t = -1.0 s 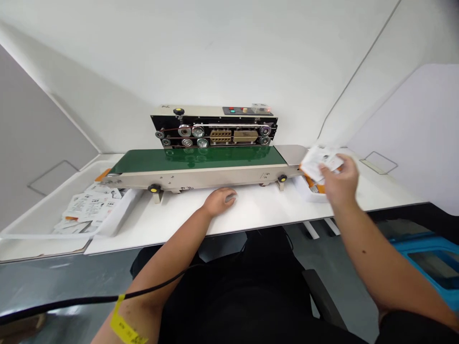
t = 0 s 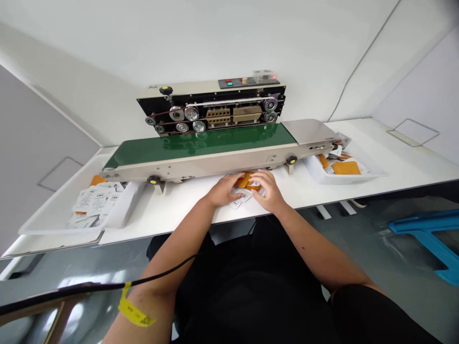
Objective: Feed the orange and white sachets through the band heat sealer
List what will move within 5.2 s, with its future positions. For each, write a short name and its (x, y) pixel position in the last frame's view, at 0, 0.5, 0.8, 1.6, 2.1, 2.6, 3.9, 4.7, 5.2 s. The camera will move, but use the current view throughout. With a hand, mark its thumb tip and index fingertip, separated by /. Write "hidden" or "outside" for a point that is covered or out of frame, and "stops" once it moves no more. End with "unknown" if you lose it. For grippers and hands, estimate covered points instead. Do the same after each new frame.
bunch of orange and white sachets: (243, 189) (234, 198) (234, 198) (234, 198) (234, 198) (234, 198) hidden hidden hidden
orange sachet: (244, 181) (246, 182) (243, 177) (239, 178) (290, 104) (0, 149) stops
white printed sachet: hidden hidden hidden hidden hidden hidden (227, 178) (222, 183) (263, 125)
left hand: (244, 196)/(245, 175) (236, 180)/(239, 179) (233, 177)/(230, 179) (240, 184)/(236, 182) (242, 187)/(241, 176) (243, 191)/(243, 183) (234, 178)/(235, 172) (232, 177)/(234, 168) (243, 194)/(245, 183)
right hand: (253, 191)/(247, 182) (252, 186)/(248, 174) (250, 182)/(249, 176) (247, 183)/(246, 181) (295, 117)/(297, 112) (274, 136)/(275, 130) (243, 164)/(241, 163) (238, 175)/(241, 168) (279, 132)/(281, 132)

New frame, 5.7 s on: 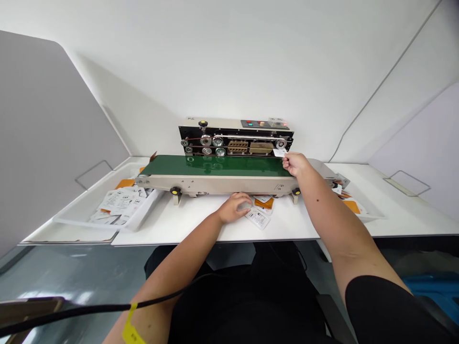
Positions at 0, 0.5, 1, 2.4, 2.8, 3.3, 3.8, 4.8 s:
white printed sachet: (280, 152) (188, 155) (188, 155) (188, 155) (188, 155) hidden hidden hidden
white printed sachet: (259, 217) (259, 217) (253, 216) (307, 149) (271, 153) (249, 157) stops
orange sachet: (265, 203) (265, 203) (265, 203) (265, 203) (265, 203) (265, 203) (258, 200) (254, 208)
left hand: (251, 211)/(252, 205) (252, 221)/(256, 209) (252, 220)/(257, 212) (249, 208)/(249, 200) (249, 209)/(250, 201) (252, 222)/(257, 211) (251, 217)/(256, 204) (253, 216)/(258, 211)
right hand: (281, 155)/(287, 155) (265, 196)/(263, 188) (250, 221)/(248, 202) (305, 154)/(308, 153) (273, 156)/(276, 155) (262, 219)/(256, 214) (260, 217)/(254, 208) (258, 221)/(254, 204)

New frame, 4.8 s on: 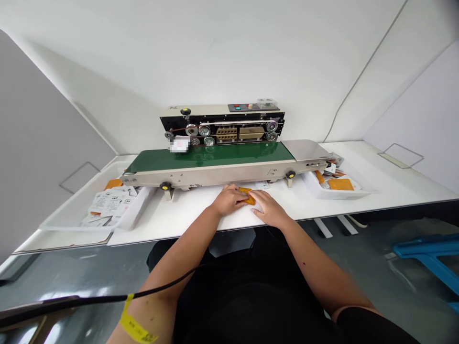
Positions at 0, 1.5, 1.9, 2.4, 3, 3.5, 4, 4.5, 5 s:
orange sachet: (247, 196) (246, 203) (245, 200) (245, 199) (246, 183) (276, 130) (288, 136) (264, 137) (246, 148)
left hand: (248, 204)/(252, 198) (247, 199)/(246, 195) (246, 194)/(241, 191) (245, 192)/(240, 189) (243, 193)/(240, 190) (244, 193)/(243, 192) (244, 193)/(243, 193) (245, 194)/(243, 193) (248, 212)/(253, 197)
right hand: (253, 208)/(248, 192) (250, 194)/(251, 198) (252, 194)/(253, 198) (254, 194)/(255, 193) (253, 186)/(252, 188) (278, 136)/(281, 135) (288, 137)/(293, 138) (268, 139)/(274, 138) (265, 186)/(262, 177)

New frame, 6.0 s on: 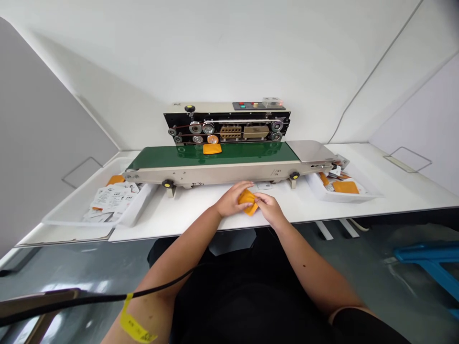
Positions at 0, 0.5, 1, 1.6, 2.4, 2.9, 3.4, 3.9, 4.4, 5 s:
orange sachet: (248, 202) (255, 206) (253, 204) (275, 162) (274, 136) (254, 137) stops
white printed sachet: hidden hidden hidden (239, 199) (239, 199) (242, 203) (247, 196) (250, 200) (249, 201) (284, 143)
left hand: (252, 206)/(255, 189) (250, 199)/(247, 197) (250, 197)/(248, 195) (245, 192)/(242, 189) (247, 199)/(246, 195) (249, 208)/(253, 201) (246, 193)/(248, 193) (246, 194)/(246, 192) (248, 194)/(240, 192) (246, 190)/(241, 186)
right hand: (253, 199)/(249, 198) (260, 195)/(260, 197) (263, 195)/(264, 194) (275, 164)/(276, 163) (277, 136)/(283, 135) (256, 194)/(255, 190) (253, 195)/(250, 194) (257, 193)/(259, 192) (256, 194)/(258, 192) (290, 146)/(292, 145)

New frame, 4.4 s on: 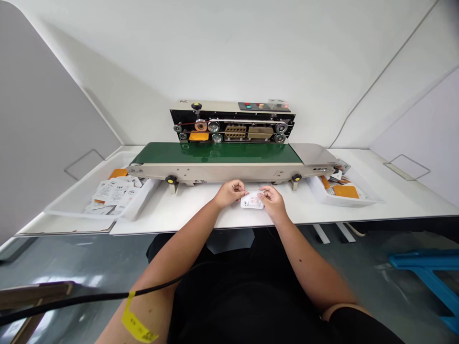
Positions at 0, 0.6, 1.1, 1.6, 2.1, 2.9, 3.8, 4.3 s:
white printed sachet: (252, 200) (289, 144) (290, 134) (279, 138) (256, 140) stops
white printed sachet: hidden (266, 187) (266, 187) (266, 187) (266, 187) (249, 197) (251, 195) (255, 191)
right hand: (259, 193)/(260, 191) (295, 148)/(297, 146) (289, 137)/(295, 134) (280, 144)/(288, 141) (278, 165)/(278, 158) (255, 209)/(247, 202) (256, 192)/(256, 188) (263, 190)/(262, 184)

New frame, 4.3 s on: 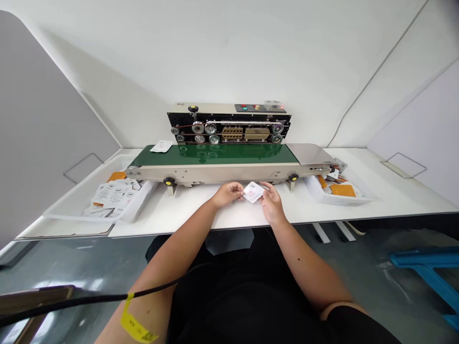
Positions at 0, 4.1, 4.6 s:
white printed sachet: (252, 192) (155, 144) hidden
bunch of orange and white sachets: hidden (332, 175) (342, 175)
right hand: (260, 190)/(260, 185) (329, 179)/(329, 175) (348, 174)/(345, 171)

